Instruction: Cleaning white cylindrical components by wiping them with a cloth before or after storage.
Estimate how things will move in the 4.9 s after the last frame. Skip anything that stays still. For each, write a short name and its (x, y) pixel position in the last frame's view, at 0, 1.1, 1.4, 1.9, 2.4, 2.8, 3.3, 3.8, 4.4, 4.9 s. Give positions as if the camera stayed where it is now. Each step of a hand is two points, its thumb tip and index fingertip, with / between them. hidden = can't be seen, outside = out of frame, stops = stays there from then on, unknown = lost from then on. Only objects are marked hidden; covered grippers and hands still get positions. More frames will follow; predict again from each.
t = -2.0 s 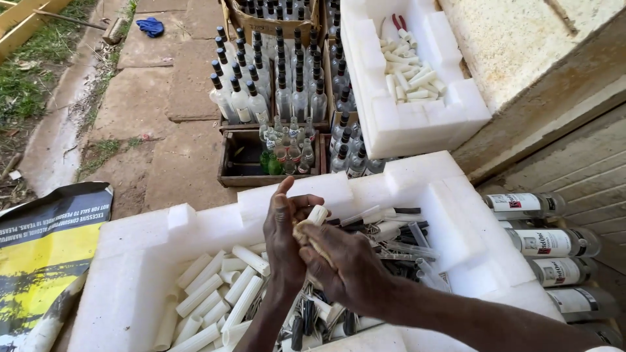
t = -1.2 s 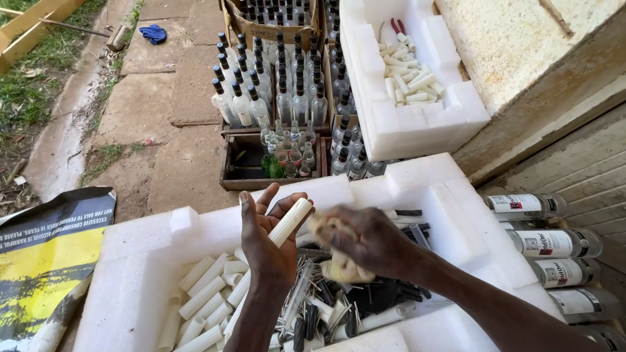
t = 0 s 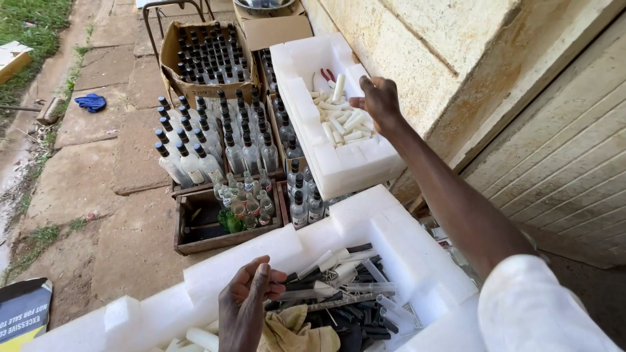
beige cloth: (296, 332) (276, 351) (273, 346) (294, 326) (237, 320) (250, 334) (285, 299) (293, 310) (292, 318) (275, 326)
white ribbed tube: hidden outside outside outside (228, 330) (247, 300) (265, 307) (273, 302) (274, 301) (238, 291)
left hand: (263, 264)/(271, 259) outside outside outside/(196, 327) (235, 290)/(254, 274) (236, 292)/(247, 271) (250, 287)/(256, 271) (252, 287)/(255, 280) (262, 290)/(258, 287) (239, 286)/(237, 276)
right hand: (355, 85)/(354, 97) (277, 350)/(269, 344) (279, 318)/(278, 321) (277, 277)/(278, 288) outside/(229, 350) outside/(237, 338) (263, 272)/(262, 272) (261, 290)/(262, 285) (265, 296)/(255, 282) (261, 326)/(242, 292)

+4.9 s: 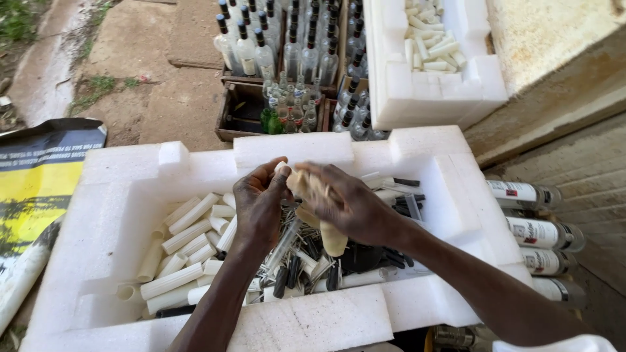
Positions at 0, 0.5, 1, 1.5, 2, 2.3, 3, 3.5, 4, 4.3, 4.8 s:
beige cloth: (319, 210) (328, 212) (308, 194) (328, 220) (342, 222) (330, 206) (335, 217) (315, 197) (336, 216) (338, 219) (346, 184)
white ribbed tube: (286, 173) (319, 190) (292, 182) (316, 198) (325, 191) (311, 189) (329, 204) (325, 200) (321, 197) (300, 180) (319, 189)
left hand: (290, 167)/(288, 159) (312, 177)/(314, 170) (278, 166)/(285, 172) (308, 172)/(312, 180) (301, 171)/(312, 173) (302, 174)/(311, 183) (307, 174)/(314, 181) (298, 171)/(307, 180) (294, 171)/(308, 173) (276, 160)/(291, 161) (320, 186)/(329, 186)
right hand: (308, 204)/(294, 171) (322, 171)/(310, 163) (310, 206)/(297, 184) (314, 198)/(307, 170) (324, 185)/(306, 162) (310, 202)/(298, 160) (322, 190)/(304, 161) (312, 203)/(301, 163) (326, 176)/(306, 165) (326, 188)/(307, 172) (340, 153)/(331, 138)

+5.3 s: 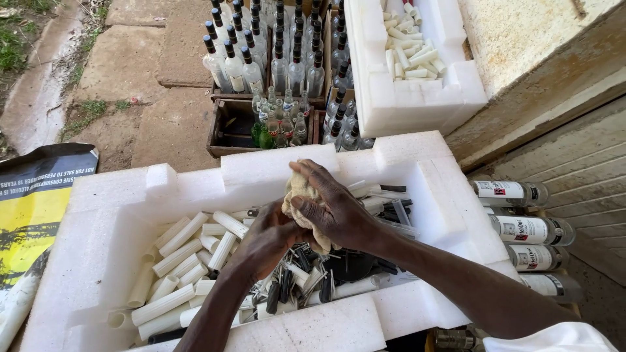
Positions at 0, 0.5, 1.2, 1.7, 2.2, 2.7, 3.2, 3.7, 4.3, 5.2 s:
beige cloth: (305, 203) (331, 202) (336, 202) (318, 228) (328, 220) (330, 223) (321, 234) (317, 228) (332, 232) (331, 224)
white ribbed tube: (311, 204) (320, 209) (323, 198) (296, 183) (304, 196) (310, 207) (295, 191) (289, 187) (303, 201) (293, 189)
left hand: (313, 218)/(322, 204) (318, 226)/(331, 207) (330, 230)/(318, 207) (315, 218)/(282, 167) (328, 233)/(287, 169) (325, 231)/(287, 167) (318, 235)/(282, 165) (307, 228)/(266, 159) (321, 229)/(268, 157) (314, 218)/(255, 152)
right hand: (295, 200)/(289, 165) (316, 156)/(303, 174) (317, 161)/(312, 168) (295, 180)/(287, 174) (305, 180)/(302, 173) (309, 174)/(299, 182) (296, 197)/(296, 176) (296, 195)/(292, 179) (301, 180)/(293, 199) (306, 186)/(298, 179)

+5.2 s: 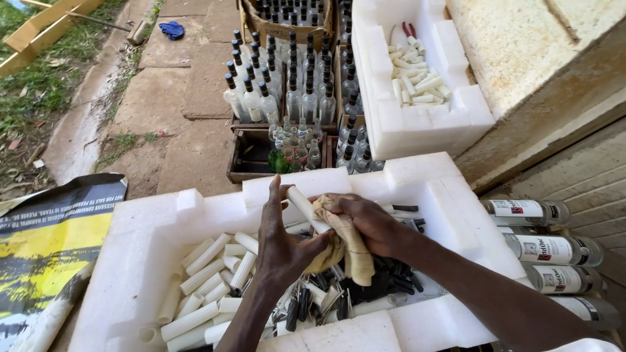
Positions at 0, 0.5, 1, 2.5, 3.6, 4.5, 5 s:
beige cloth: (344, 242) (370, 251) (422, 163) (362, 238) (293, 206) (297, 254) (298, 243)
white ribbed tube: (308, 209) (321, 213) (417, 118) hidden hidden hidden hidden
white ribbed tube: hidden hidden hidden (262, 253) hidden (296, 197) (299, 197)
left hand: (329, 236)/(274, 176) (341, 248)/(294, 181) (316, 251)/(302, 223) (262, 261)/(261, 244) (297, 203)/(310, 201) (267, 189)/(293, 178) (265, 188)/(302, 179)
right hand: (320, 206)/(312, 201) (328, 221)/(331, 237) (415, 115)/(414, 131) (330, 203)/(320, 206) (292, 211)/(292, 184) (281, 232)/(275, 201) (286, 225)/(287, 212)

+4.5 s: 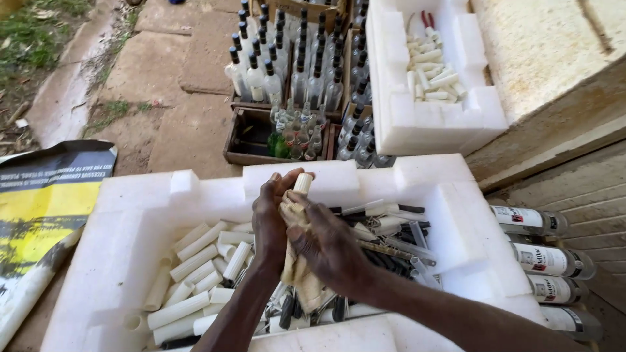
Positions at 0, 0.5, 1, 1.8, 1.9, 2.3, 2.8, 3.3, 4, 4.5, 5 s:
beige cloth: (301, 249) (302, 237) (297, 208) (314, 212) (314, 218) (330, 202) (321, 219) (309, 239) (323, 215) (309, 249) (319, 210)
white ribbed tube: (301, 188) (304, 188) (308, 183) (292, 210) (295, 209) (306, 208) (303, 216) (316, 197) (302, 220) (322, 198) (298, 220)
left hand: (272, 177)/(298, 167) (270, 175)/(308, 169) (277, 181)/(301, 170) (282, 175)/(304, 162) (285, 177)/(309, 170) (299, 178)/(302, 161) (299, 178)/(301, 161) (286, 175)/(300, 165) (294, 177)/(305, 163) (281, 181)/(300, 162) (267, 180)/(294, 160)
right hand: (286, 226)/(281, 191) (291, 217)/(292, 203) (302, 224)/(304, 193) (306, 201)/(304, 177) (315, 196)/(308, 178) (314, 196)/(318, 179) (312, 200)/(314, 184) (296, 219)/(300, 202) (312, 201)/(319, 181) (300, 221)/(302, 204) (315, 215)/(318, 201)

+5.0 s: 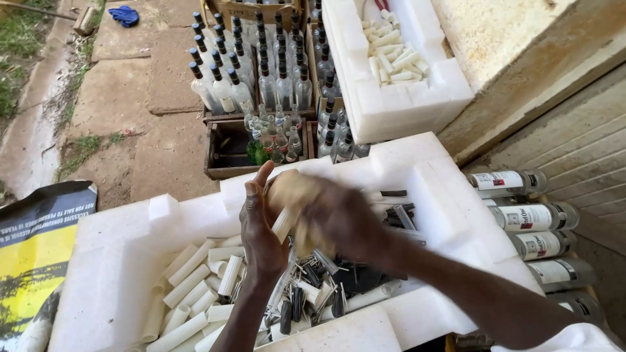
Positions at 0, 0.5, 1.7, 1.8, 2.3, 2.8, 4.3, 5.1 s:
beige cloth: (299, 210) (296, 254) (327, 210) (320, 195) (319, 202) (332, 227) (331, 267) (319, 277)
white ribbed tube: (283, 224) (295, 196) (314, 199) (297, 194) (299, 190) (301, 186) (407, 43) hidden
left hand: (243, 190)/(269, 165) (254, 192)/(265, 164) (339, 228)/(286, 166) (324, 223)/(275, 162) (336, 242)/(300, 166) (328, 233)/(269, 157) (336, 232)/(314, 190) (254, 201)/(252, 194)
right hand: (296, 216)/(297, 202) (281, 237)/(275, 209) (308, 182)/(297, 190) (301, 201)/(292, 183) (303, 199)/(303, 186) (312, 207)/(302, 186) (421, 35)/(428, 42) (327, 307)/(306, 263)

